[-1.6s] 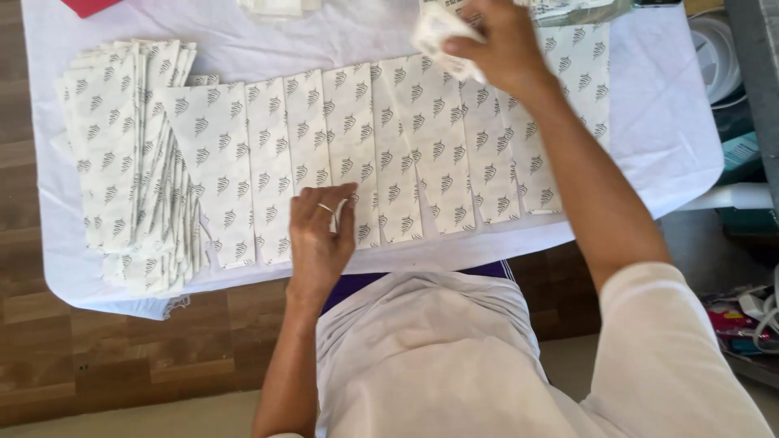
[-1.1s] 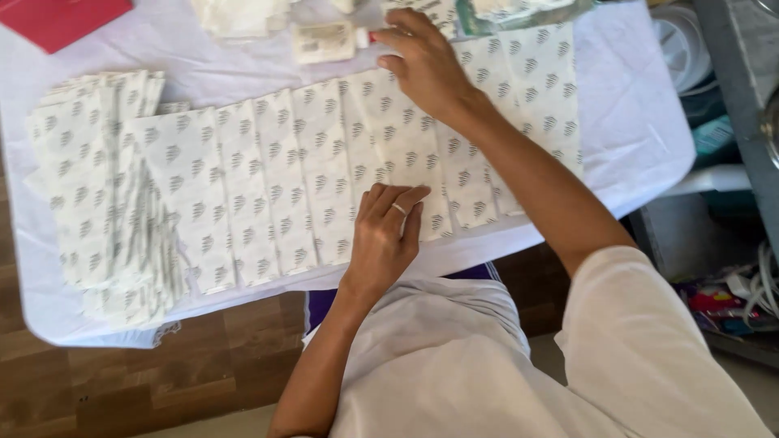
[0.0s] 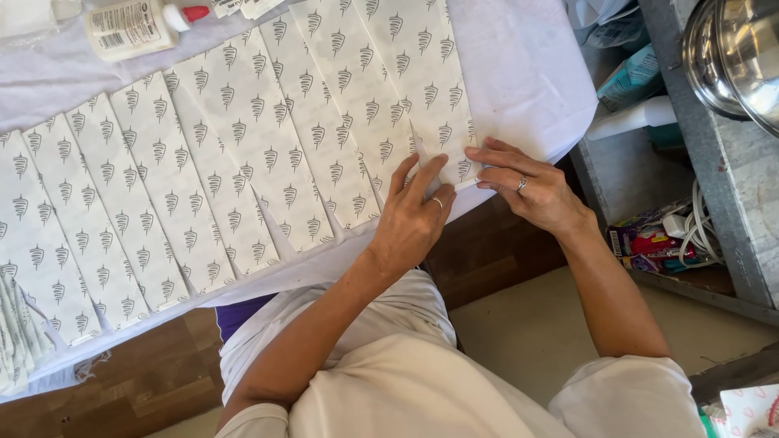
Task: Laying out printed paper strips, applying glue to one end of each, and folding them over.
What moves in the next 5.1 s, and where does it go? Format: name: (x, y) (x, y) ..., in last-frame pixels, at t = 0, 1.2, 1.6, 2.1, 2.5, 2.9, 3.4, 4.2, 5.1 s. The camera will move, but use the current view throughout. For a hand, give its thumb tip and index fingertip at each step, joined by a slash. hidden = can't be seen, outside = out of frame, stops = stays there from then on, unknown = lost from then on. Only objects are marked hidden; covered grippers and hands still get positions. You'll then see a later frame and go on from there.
printed paper strip: (420, 79) (418, 81) (412, 76) (404, 83) (402, 102) stops
left hand: (449, 193)/(449, 188) (435, 182)/(439, 166) (438, 180)/(435, 168) (430, 189)/(436, 180) (389, 220)/(383, 207) (391, 216)/(388, 217) (389, 204)/(386, 209) (392, 204)/(387, 204) (390, 202)/(388, 199)
right hand: (476, 182)/(474, 175) (463, 167)/(470, 159) (469, 169)/(469, 163) (476, 162)/(461, 164) (406, 210)/(398, 196) (416, 212)/(413, 209) (405, 199)/(412, 202) (400, 201)/(410, 203) (407, 195)/(406, 193)

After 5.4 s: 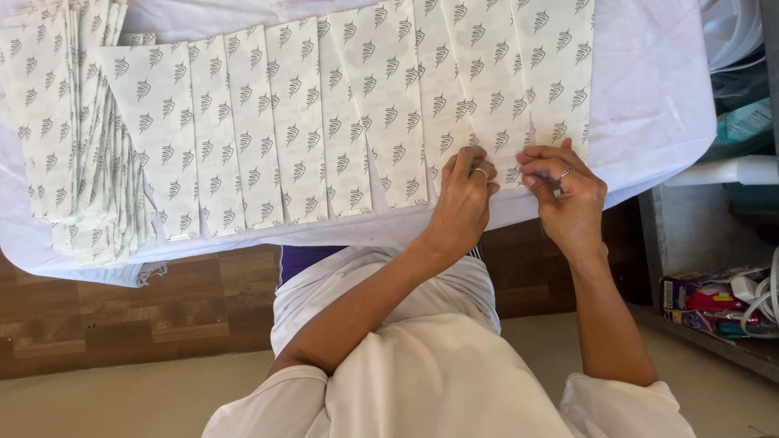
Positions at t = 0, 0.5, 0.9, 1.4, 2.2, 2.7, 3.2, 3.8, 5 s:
left hand: (493, 184)/(489, 185) (483, 192)/(494, 179) (445, 204)/(449, 190) (445, 192)/(440, 196) (454, 189)/(441, 187) (436, 195)/(440, 190) (389, 213)/(390, 201) (388, 203)/(384, 209) (333, 223)/(328, 211)
right hand: (521, 173)/(521, 170) (530, 169)/(524, 165) (470, 199)/(467, 183) (470, 188)/(474, 189) (470, 181)/(472, 176) (472, 178)/(471, 176) (416, 209)/(413, 199) (410, 198)/(419, 203) (357, 219)/(350, 207)

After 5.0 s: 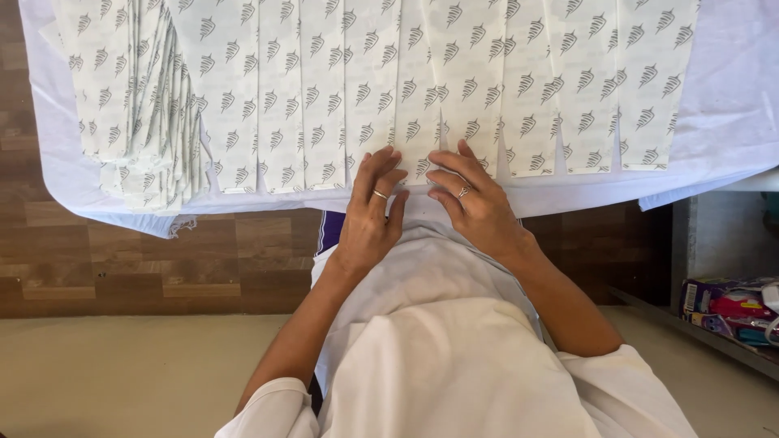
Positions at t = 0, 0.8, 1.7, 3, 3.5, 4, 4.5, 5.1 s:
printed paper strip: (370, 88) (370, 88) (370, 88) (362, 90) (359, 93) (354, 94) stops
left hand: (405, 188)/(405, 174) (403, 177)/(397, 183) (396, 175)/(396, 171) (352, 183)/(348, 187) (343, 185)/(340, 181) (337, 180)/(343, 178) (301, 196)/(296, 187) (302, 186)/(299, 190)
right hand: (431, 186)/(428, 173) (427, 173)/(438, 179) (430, 169)/(431, 168) (376, 181)/(384, 187) (379, 177)/(381, 174) (377, 178)/(376, 172) (325, 193)/(327, 184) (327, 183)/(339, 187)

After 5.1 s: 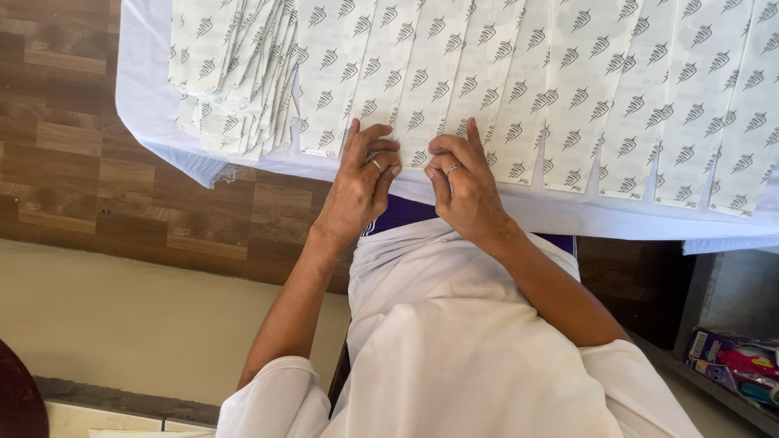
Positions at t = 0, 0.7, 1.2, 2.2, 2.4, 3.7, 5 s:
left hand: (401, 162)/(395, 166) (387, 155)/(393, 146) (411, 157)/(396, 140) (361, 171)/(350, 151) (354, 165)/(354, 143) (361, 159)/(352, 158) (309, 159)/(304, 148)
right hand: (424, 165)/(433, 171) (427, 161)/(433, 158) (422, 165)/(430, 157) (444, 163)/(440, 153) (371, 167)/(369, 154) (373, 160)/(383, 150) (329, 163)/(331, 154)

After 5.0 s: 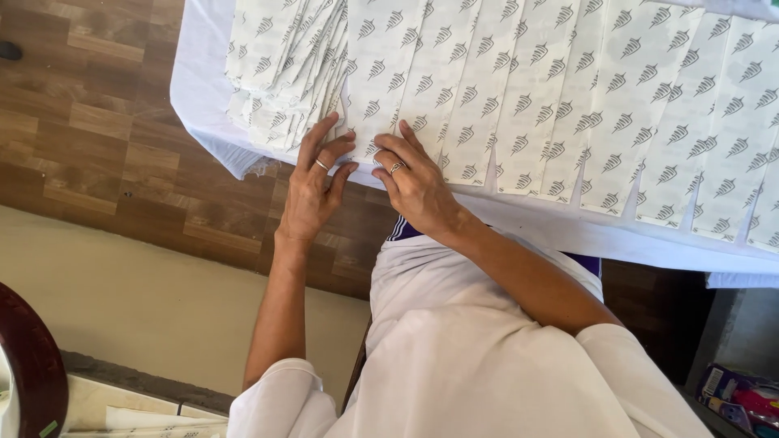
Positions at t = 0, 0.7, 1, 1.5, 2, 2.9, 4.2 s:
printed paper strip: (769, 195) (769, 195) (769, 195) (769, 195) (769, 195) outside (720, 111)
printed paper strip: (436, 78) (436, 78) (436, 78) (436, 78) (436, 78) (451, 75) hidden
printed paper strip: (381, 67) (386, 67) (384, 64) (391, 64) (393, 55) (439, 44) (613, 97)
left hand: (356, 161)/(353, 149) (355, 149)/(348, 156) (356, 151)/(342, 151) (371, 147)/(346, 138) (342, 147)/(346, 142) (476, 101)/(451, 40) (603, 116)/(561, 71)
right hand: (373, 166)/(377, 157) (372, 154)/(383, 161) (365, 152)/(379, 151) (377, 157)/(384, 152) (380, 156)/(383, 151) (760, 171)/outside (644, 145)/(705, 106)

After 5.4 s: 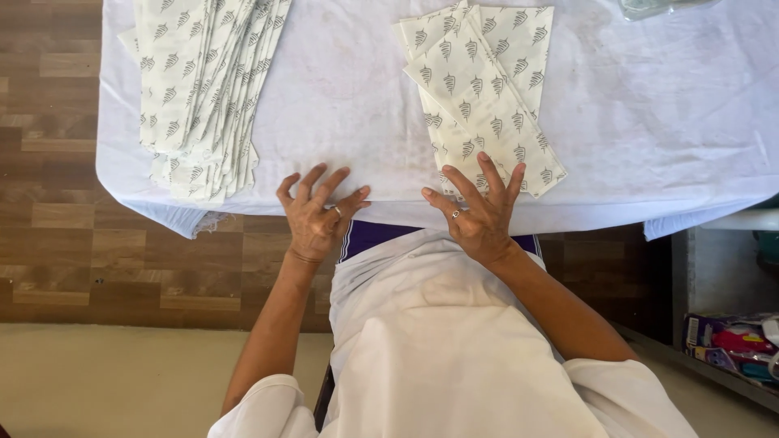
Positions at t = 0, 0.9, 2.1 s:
printed paper strip: (481, 103) (476, 95) (490, 78)
left hand: (366, 199)/(363, 193) (458, 123)/(429, 88) (475, 100)/(434, 87)
right hand: (431, 195)/(427, 192) (511, 137)/(525, 115) (503, 112)/(499, 59)

